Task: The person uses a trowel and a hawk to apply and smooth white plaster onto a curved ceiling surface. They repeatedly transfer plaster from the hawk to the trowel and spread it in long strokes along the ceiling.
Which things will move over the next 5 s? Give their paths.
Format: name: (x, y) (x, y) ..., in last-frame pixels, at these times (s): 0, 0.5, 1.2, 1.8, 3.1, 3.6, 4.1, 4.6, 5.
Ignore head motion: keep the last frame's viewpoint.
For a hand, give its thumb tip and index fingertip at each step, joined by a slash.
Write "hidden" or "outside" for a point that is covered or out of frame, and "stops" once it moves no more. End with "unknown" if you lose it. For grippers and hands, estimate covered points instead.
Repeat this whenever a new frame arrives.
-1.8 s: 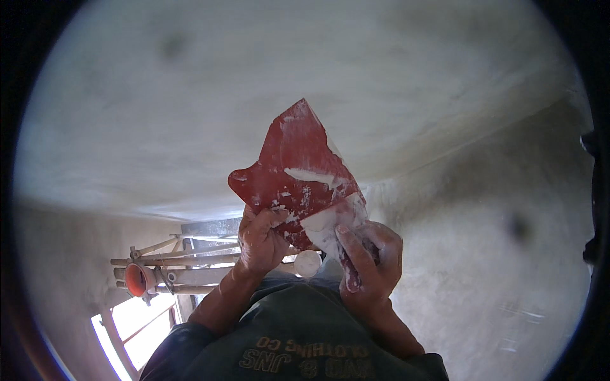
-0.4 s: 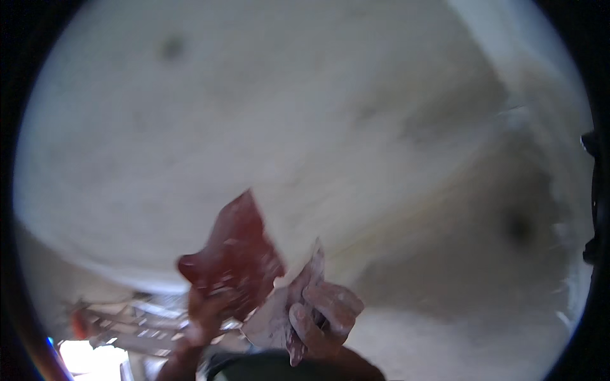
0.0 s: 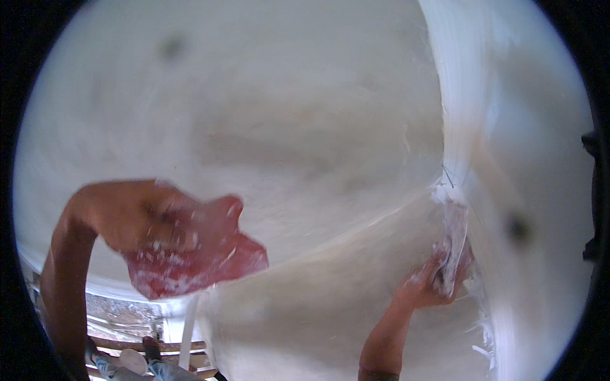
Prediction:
red plastic sheet hawk: (202, 252) (200, 222) (194, 222) (196, 218) (192, 213) (190, 213) (188, 211) (186, 209) (184, 207)
plaster-covered putty trowel: (454, 243) (467, 123) (464, 108) (424, 106) (437, 106) (444, 136) (451, 116) (423, 132) (438, 129)
left hand: (194, 254)/(196, 242) (196, 216)/(200, 217) (197, 212)/(199, 210) (199, 206)/(199, 204) (190, 200)/(189, 200) (186, 199)/(180, 201) (177, 197)/(177, 197) (174, 194)/(176, 194) (172, 192)/(176, 190)
right hand: (445, 251)/(451, 242) (466, 140)/(471, 132) (469, 112)/(480, 109) (418, 119)/(431, 104) (425, 121)/(442, 106) (447, 143)/(451, 137) (455, 121)/(464, 121) (414, 141)/(431, 129) (425, 137)/(439, 121)

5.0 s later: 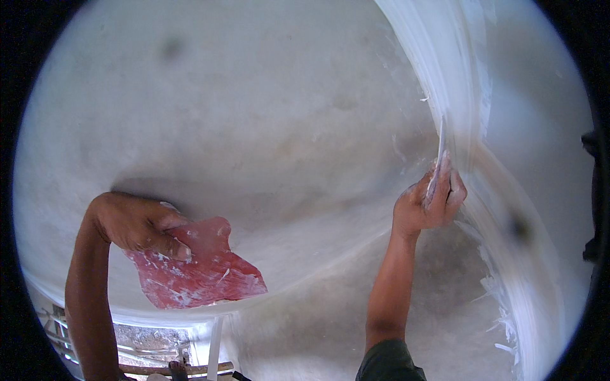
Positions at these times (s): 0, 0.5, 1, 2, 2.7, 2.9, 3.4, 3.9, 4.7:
red plastic sheet hawk: (198, 267) (197, 265) (194, 262) (200, 292) (242, 305) (275, 316) (269, 216) stops
plaster-covered putty trowel: (438, 159) (429, 129) (452, 166) (310, 316) (291, 327) (344, 296) (463, 177) (457, 156) (431, 162)
left hand: (185, 257)/(188, 249) (186, 257)/(181, 251) (186, 250)/(185, 236) (153, 281)/(159, 249) (212, 352)/(195, 306) (237, 342)/(243, 325) (252, 219)/(249, 190) (255, 220)/(251, 197) (251, 214)/(249, 191)
right hand: (426, 172)/(440, 149) (426, 149)/(437, 125) (441, 183)/(448, 178) (314, 329)/(320, 315) (263, 362)/(284, 340) (322, 330)/(343, 310) (464, 185)/(467, 180) (464, 157)/(472, 156) (430, 176)/(437, 160)

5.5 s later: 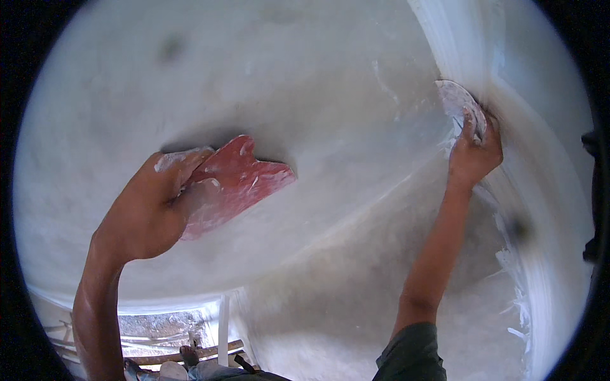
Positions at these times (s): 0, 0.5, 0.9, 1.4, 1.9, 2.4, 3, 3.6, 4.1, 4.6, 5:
red plastic sheet hawk: (234, 186) (235, 178) (236, 179) (235, 181) (262, 276) (218, 291) (208, 326) (125, 361) (115, 360) (121, 367) (128, 366)
plaster-covered putty trowel: (462, 110) (456, 114) (430, 115) (454, 159) (335, 252) (304, 266) (256, 276) (464, 93) (462, 80) (461, 39) (372, 244)
long metal nail: hidden hidden hidden hidden hidden hidden outside outside (404, 38) hidden hidden
left hand: (206, 189)/(206, 160) (210, 178)/(211, 153) (212, 180)/(212, 153) (213, 179)/(213, 152) (231, 255)/(235, 235) (178, 276)/(183, 255) (187, 327)/(197, 313) (102, 368)/(106, 348) (95, 366)/(100, 349) (97, 366)/(105, 348) (102, 361)/(109, 346)
right hand: (472, 113)/(477, 107) (461, 126)/(467, 114) (427, 136)/(437, 118) (445, 160)/(456, 153) (348, 253)/(345, 222) (302, 273)/(303, 247) (255, 290)/(257, 276) (449, 65)/(468, 64) (455, 55)/(460, 53) (444, 13)/(449, 25) (339, 242)/(356, 238)

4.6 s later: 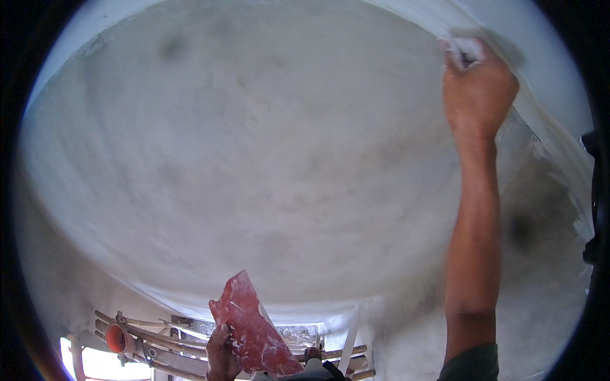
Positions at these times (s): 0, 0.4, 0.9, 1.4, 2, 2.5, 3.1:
red plastic sheet hawk: (248, 329) (252, 332) (250, 319) (283, 311) (296, 311) (301, 300) (252, 244)
plaster-covered putty trowel: (465, 55) (460, 198) hidden hidden hidden (300, 246) (360, 289)
left hand: (223, 326)/(236, 313) (227, 325)/(237, 316) (229, 310)/(240, 304) (257, 293)/(268, 297) (273, 294)/(285, 297) (271, 286)/(292, 283) (230, 253)/(235, 241)
right hand: (450, 45)/(457, 48) (440, 199)/(450, 196) outside (301, 367)/(299, 365) outside (306, 309)/(316, 286) (349, 296)/(349, 282)

